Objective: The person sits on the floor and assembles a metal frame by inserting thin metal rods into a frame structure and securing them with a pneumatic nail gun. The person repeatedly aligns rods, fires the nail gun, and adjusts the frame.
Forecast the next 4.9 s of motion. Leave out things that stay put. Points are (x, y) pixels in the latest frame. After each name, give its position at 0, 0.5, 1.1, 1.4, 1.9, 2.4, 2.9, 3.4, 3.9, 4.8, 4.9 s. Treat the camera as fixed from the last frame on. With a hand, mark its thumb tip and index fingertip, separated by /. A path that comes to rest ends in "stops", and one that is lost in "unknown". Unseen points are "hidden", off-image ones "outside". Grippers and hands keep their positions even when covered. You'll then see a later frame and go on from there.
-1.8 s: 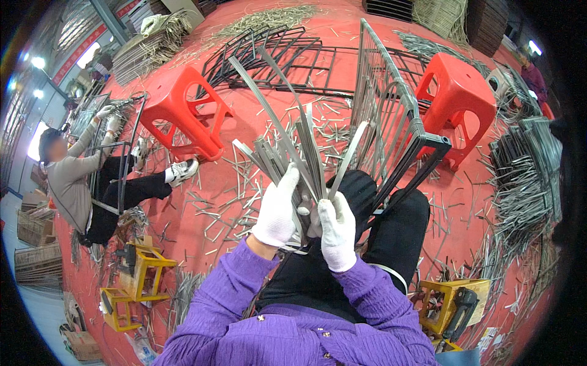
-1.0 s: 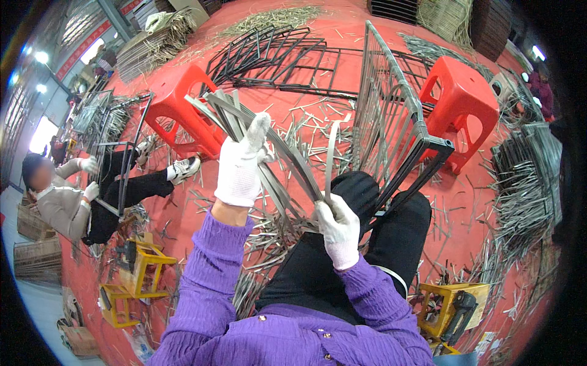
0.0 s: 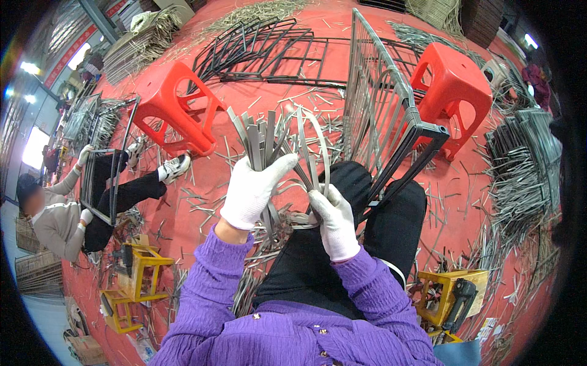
bundle of flat grey strips: (263, 163) (264, 161) (246, 160) (282, 172) (272, 151) (285, 160) (323, 151) (350, 194) (362, 153) (380, 138) (380, 138)
black metal frame with strips: (387, 112) (387, 112) (387, 112) (387, 112) (387, 112) (379, 106) (368, 91) (368, 91) (362, 95) (381, 104) (381, 104)
black pneumatic nail gun: (460, 301) (460, 301) (460, 301) (460, 301) (460, 301) (460, 301) (460, 301) (460, 301) (460, 301) (446, 245) (441, 242)
left hand: (290, 158)/(288, 161) (282, 148)/(289, 159) (270, 148)/(284, 159) (305, 177)/(312, 180) (289, 140)/(295, 151) (316, 167)/(321, 176) (350, 171)/(348, 191) (356, 215)/(355, 214) (361, 160)/(361, 145) (381, 154)/(374, 149) (382, 154)/(375, 149)
right hand: (311, 192)/(307, 189) (314, 192)/(303, 194) (322, 186)/(313, 186) (311, 195)/(301, 198) (284, 255)/(289, 253) (405, 148)/(390, 152) (371, 181)/(372, 135) (372, 205)/(371, 201) (455, 270)/(464, 266) (430, 270)/(443, 254) (425, 265)/(440, 246)

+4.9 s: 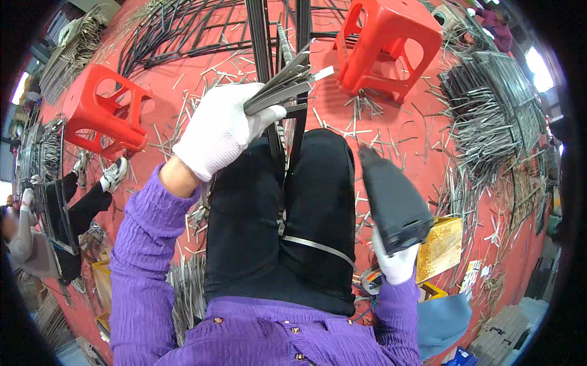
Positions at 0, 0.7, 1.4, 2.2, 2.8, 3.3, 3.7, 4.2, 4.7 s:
bundle of flat grey strips: (275, 91) (279, 93) (266, 91) (268, 102) (171, 168) (221, 195) (259, 213) (189, 177) (221, 166)
black metal frame with strips: (280, 50) (281, 52) (275, 44) (283, 37) (249, 28) stops
black pneumatic nail gun: (394, 201) (329, 196) (334, 186) (321, 182) (412, 178) (444, 234) (324, 217) (263, 193) (281, 204)
left hand: (279, 112)/(273, 106) (275, 116)/(273, 107) (273, 114)/(271, 99) (268, 112)/(266, 90) (234, 216)/(233, 165) (237, 233)/(257, 226) (254, 244)/(255, 240) (198, 194)/(217, 189) (241, 187)/(253, 185)
right hand: (376, 232)/(392, 208) (323, 214)/(335, 163) (334, 207)/(340, 168) (330, 201)/(333, 163) (376, 220)/(361, 214) (376, 275)/(348, 256) (348, 269)/(330, 249) (368, 273)/(369, 270) (394, 291)/(390, 283)

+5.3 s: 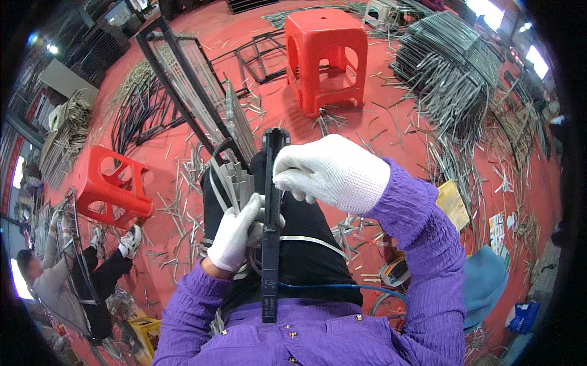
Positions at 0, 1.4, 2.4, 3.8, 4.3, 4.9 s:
bundle of flat grey strips: (238, 188) (253, 201) (232, 194) (211, 142) (214, 139) (173, 154)
black metal frame with strips: (194, 96) (194, 96) (194, 96) (207, 102) (207, 100) (191, 98)
black pneumatic nail gun: (271, 224) (263, 191) (265, 183) (283, 195) (276, 189) (271, 186)
left hand: (252, 192)/(275, 207) (270, 221)/(277, 209) (254, 215)/(266, 206) (218, 151)/(217, 148) (219, 150)/(218, 147) (174, 149)/(192, 150)
right hand: (280, 173)/(284, 176) (263, 148)/(268, 125) (288, 178)/(265, 186) (295, 206)/(283, 170) (285, 202)/(276, 168) (283, 198)/(272, 166)

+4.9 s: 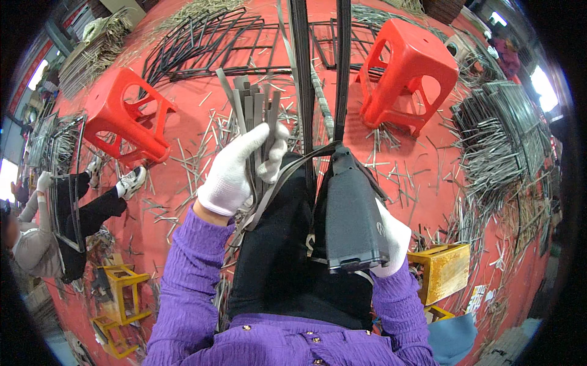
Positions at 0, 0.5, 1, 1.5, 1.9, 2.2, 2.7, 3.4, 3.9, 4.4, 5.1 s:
bundle of flat grey strips: (254, 128) (291, 127) (300, 127) (291, 122) (258, 126) (267, 122) (287, 114) (324, 121) (311, 119) (289, 118) (288, 115)
black pneumatic nail gun: (353, 210) (361, 215) (354, 218) (355, 210) (352, 210) (354, 211) (355, 213) (354, 214) (355, 209) (366, 213) (361, 208)
left hand: (260, 122)/(283, 134) (311, 145)/(302, 151) (314, 139)/(305, 139) (304, 130)/(300, 134) (288, 139)/(286, 130) (289, 133)/(292, 132) (315, 135)/(308, 136) (324, 134)/(319, 126) (320, 126)/(317, 119) (303, 139)/(295, 135) (300, 135)/(293, 134)

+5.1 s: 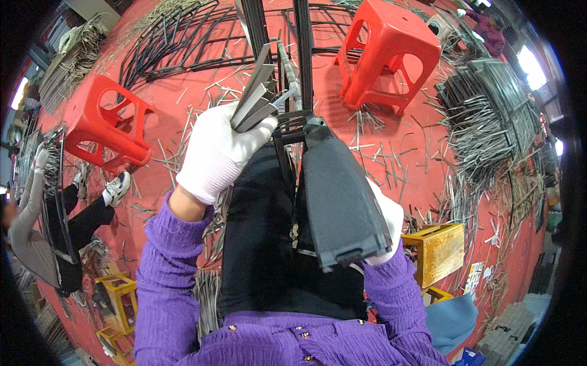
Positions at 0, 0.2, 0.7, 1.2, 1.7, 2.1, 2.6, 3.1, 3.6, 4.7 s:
bundle of flat grey strips: (254, 105) (233, 112) (284, 102) (293, 99) (253, 197) (256, 180) (186, 145) (211, 135) (217, 143) (247, 167)
black pneumatic nail gun: (342, 197) (342, 195) (351, 195) (346, 192) (326, 223) (313, 231) (311, 229) (298, 226) (300, 228) (309, 233)
left hand: (268, 125)/(261, 124) (255, 117)/(257, 117) (292, 120)/(290, 108) (297, 117)/(290, 109) (261, 176)/(273, 165) (243, 177)/(266, 139) (228, 159)/(229, 122) (222, 139)/(239, 143) (237, 156)/(254, 157) (256, 170)/(266, 166)
right hand: (341, 212)/(349, 175) (338, 215)/(347, 176) (347, 212)/(354, 178) (339, 216)/(352, 174) (335, 244)/(343, 200) (321, 254)/(315, 208) (319, 250)/(315, 207) (314, 242)/(304, 204) (296, 247)/(298, 207) (335, 157)/(313, 155)

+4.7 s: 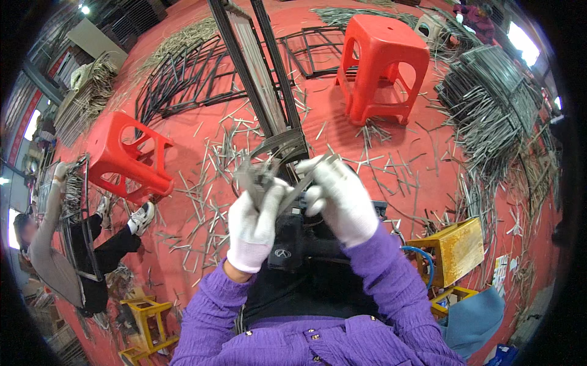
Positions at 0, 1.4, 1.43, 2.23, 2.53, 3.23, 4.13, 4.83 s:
bundle of flat grey strips: (260, 183) (240, 103) (240, 103) (243, 102) (242, 101) (248, 103) (249, 99) (261, 90)
black metal frame with strips: (259, 78) (274, 84) (273, 85) (276, 86) (274, 86) (280, 86) (281, 85) (291, 83)
black pneumatic nail gun: (303, 240) (303, 240) (303, 240) (303, 240) (303, 240) (303, 240) (316, 236) (320, 203)
single long grey strip: (301, 188) (354, 187) (353, 188) (384, 172) (391, 166) (393, 164) (413, 147) (401, 141)
left hand: (267, 184)/(275, 182) (260, 114)/(254, 113) (260, 114)/(255, 115) (260, 112)/(257, 113) (257, 111)/(263, 118) (281, 120)/(280, 123) (276, 118)/(278, 116) (281, 124)/(277, 118)
right hand: (332, 167)/(315, 168) (325, 130)/(324, 121) (325, 131)/(324, 122) (315, 127)/(319, 121) (327, 125)/(324, 121) (323, 125)/(317, 120) (331, 264)/(330, 238) (355, 222)/(340, 175)

